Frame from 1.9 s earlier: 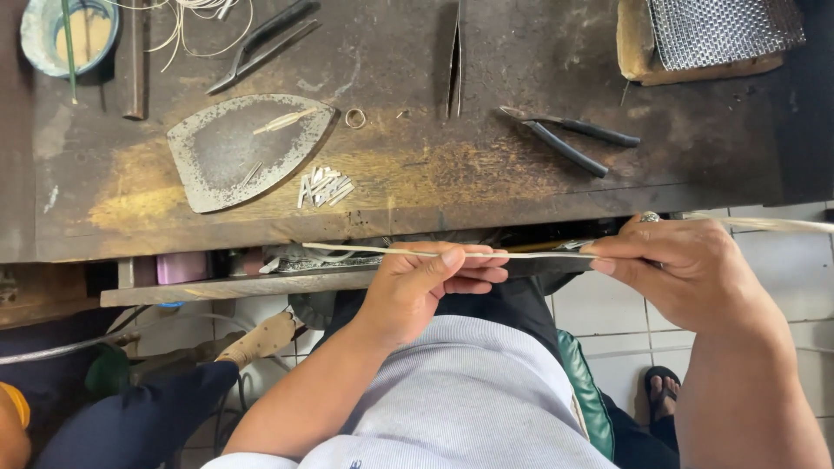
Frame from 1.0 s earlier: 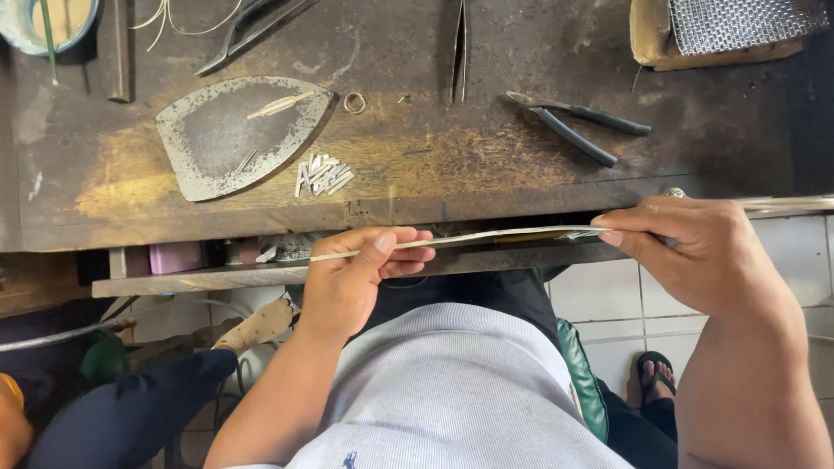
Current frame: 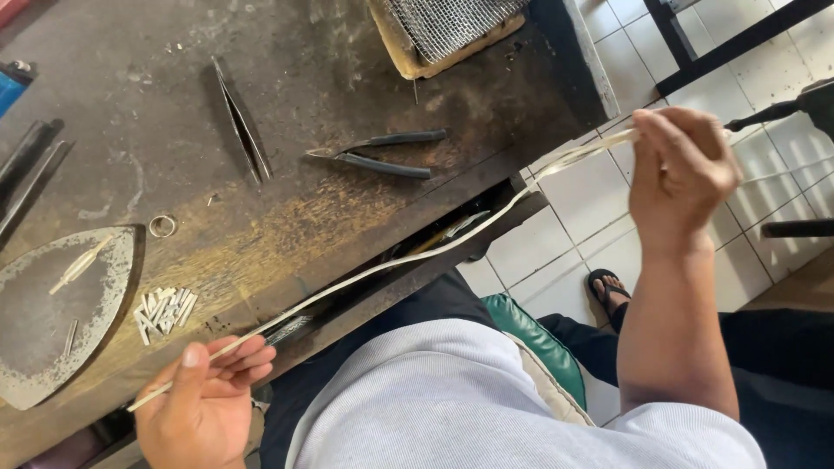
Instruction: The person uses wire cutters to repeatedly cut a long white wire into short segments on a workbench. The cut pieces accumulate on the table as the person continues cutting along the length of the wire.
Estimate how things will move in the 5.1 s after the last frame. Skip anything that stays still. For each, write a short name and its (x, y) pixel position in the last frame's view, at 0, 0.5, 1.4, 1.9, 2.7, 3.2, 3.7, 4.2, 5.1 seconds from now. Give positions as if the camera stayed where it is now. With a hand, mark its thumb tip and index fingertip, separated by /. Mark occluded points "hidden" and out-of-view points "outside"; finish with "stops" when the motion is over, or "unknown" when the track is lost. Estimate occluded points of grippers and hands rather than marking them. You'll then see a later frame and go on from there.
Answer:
long white wire: (397, 263) (363, 260) (369, 253) (388, 267) (413, 249) (461, 224) (375, 260) (272, 343) (274, 293)
pile of short white wire pieces: (164, 311) (164, 311) (164, 311) (164, 311) (164, 311) (164, 311) (164, 311) (164, 311) (171, 295)
left hand: (197, 349)/(236, 344) (120, 380)/(160, 377) (171, 348)/(199, 343) (287, 321)/(305, 325) (311, 316)/(341, 307) (404, 259)/(426, 255) (269, 329)/(302, 312) (235, 367)/(263, 354) (175, 331)/(150, 316)
right hand: (644, 118)/(641, 115) (573, 138)/(569, 141) (562, 144)/(550, 142) (504, 171)/(508, 171) (512, 188)/(508, 178) (495, 185)/(494, 168) (561, 200)/(550, 192) (299, 331)/(288, 329) (286, 286)/(291, 284)

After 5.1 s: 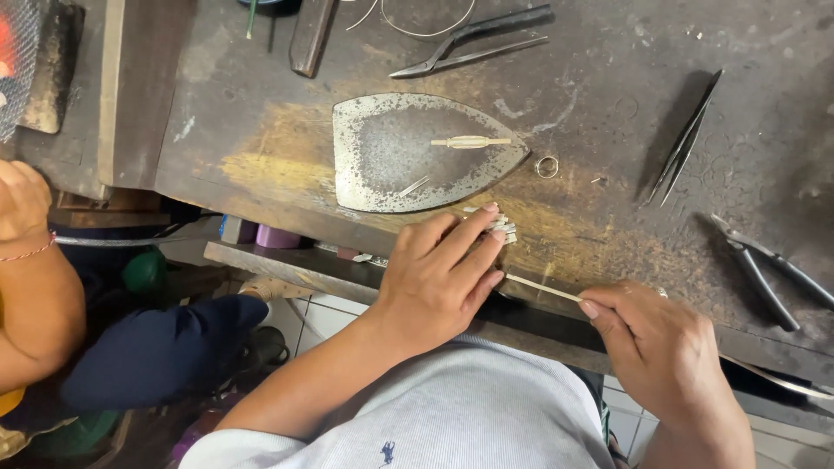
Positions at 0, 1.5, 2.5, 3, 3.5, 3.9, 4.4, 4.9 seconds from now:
long white wire: (567, 296) (588, 346) (573, 337) (589, 343) (610, 348) (608, 346) (583, 342) (613, 350)
pile of short white wire pieces: (502, 228) (523, 221) (534, 223) (540, 225) stops
left hand: (499, 266)/(498, 240) (491, 329)/(480, 329) (496, 326)/(485, 325) stops
right hand: (593, 306)/(586, 302) (575, 229)/(542, 211) (591, 242)/(570, 220) (631, 249)/(600, 212) (666, 256)/(632, 233) (664, 262)/(630, 233) (606, 251)/(579, 208) (673, 250)/(631, 217)

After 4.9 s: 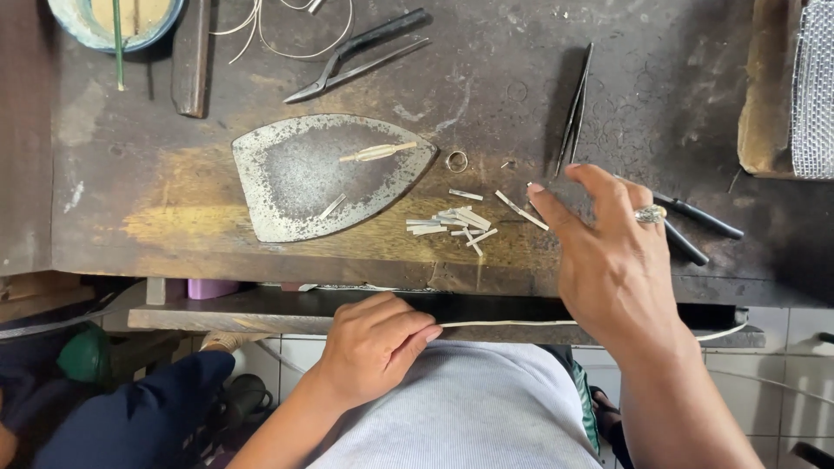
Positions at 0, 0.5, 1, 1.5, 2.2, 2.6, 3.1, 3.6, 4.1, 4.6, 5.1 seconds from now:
long white wire: (547, 323) (544, 320) (543, 324) (515, 324) (524, 324) (515, 323) (521, 324) (518, 323) (517, 324) (542, 324) (569, 321)
pile of short white wire pieces: (463, 221) (462, 222) (458, 222) (454, 222) (458, 221) (454, 222) (455, 221) (455, 222) (451, 221) (540, 199) (545, 201)
right hand: (577, 218)/(536, 194) (581, 260)/(547, 226) (572, 239)/(543, 203) (522, 241)/(492, 218) (546, 245)/(501, 203) (535, 262)/(480, 227) (550, 254)/(499, 217) (537, 260)/(483, 227) (518, 239)/(462, 207) (563, 246)/(533, 208) (608, 251)/(579, 221)

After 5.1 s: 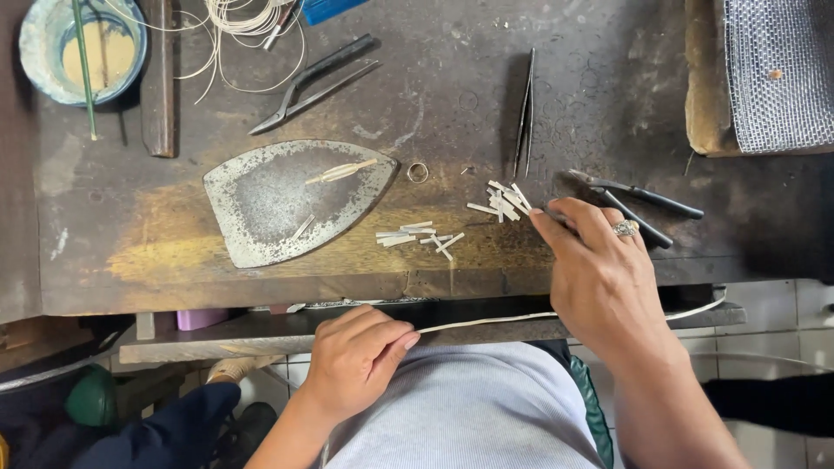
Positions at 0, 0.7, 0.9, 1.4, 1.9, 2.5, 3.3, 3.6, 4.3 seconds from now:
long white wire: (537, 315) (541, 315) (541, 314) (538, 314) (528, 316) (478, 324) (484, 324) (504, 323) (541, 316)
pile of short white wire pieces: (504, 202) (504, 200) (504, 201) (505, 198) (505, 199) (408, 236) (419, 233) (494, 203) (505, 200)
right hand: (568, 244)/(539, 218) (563, 227)/(519, 198) (561, 229)/(521, 202) (557, 230)/(507, 200) (555, 247)/(492, 214) (484, 251)/(426, 225) (500, 249)/(440, 227) (526, 237)/(479, 222) (585, 228)/(546, 204)

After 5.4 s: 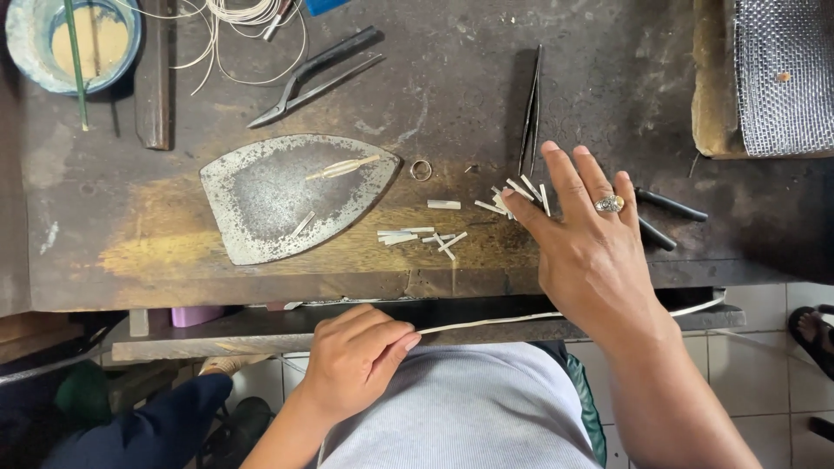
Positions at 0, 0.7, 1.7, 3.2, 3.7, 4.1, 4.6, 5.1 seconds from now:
long white wire: (541, 315) (516, 321) (482, 325) (497, 324) (483, 325) (483, 325) (485, 325) (476, 326)
pile of short white wire pieces: (517, 197) (503, 202) (499, 200) (447, 209) (444, 211) (441, 214) (447, 216) (448, 212)
right hand: (564, 233)/(510, 198) (538, 246)/(482, 213) (501, 275)/(458, 253) (508, 241)/(460, 211) (487, 257)/(453, 238) (482, 250)/(452, 239) (502, 261)/(468, 243) (491, 264)/(445, 238)

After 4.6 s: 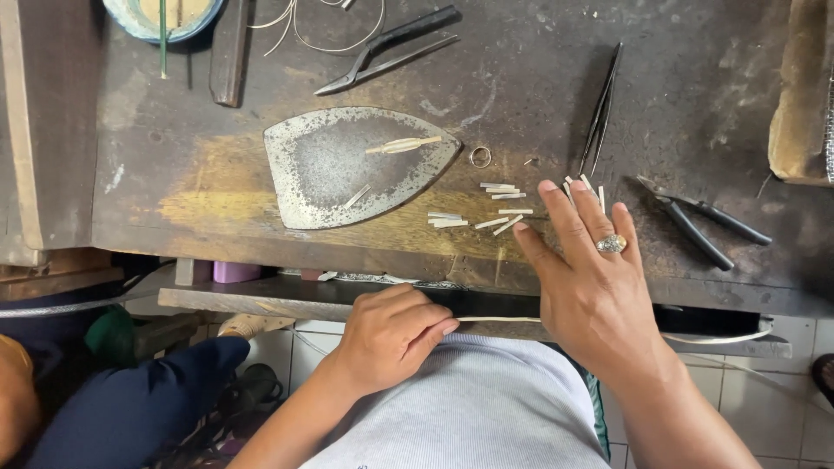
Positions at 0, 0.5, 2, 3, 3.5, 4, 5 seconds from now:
long white wire: (532, 319) (521, 319) (528, 318) (472, 321) (485, 320) (495, 318) (507, 320)
pile of short white wire pieces: (506, 206) (507, 202) (501, 193) (503, 201) (487, 201) (494, 198) (504, 197)
right hand: (556, 258)/(522, 236) (544, 259)/(500, 228) (506, 248)/(503, 205) (446, 260)/(433, 217) (465, 278)/(460, 222) (476, 280)/(477, 225) (499, 267)/(515, 216)

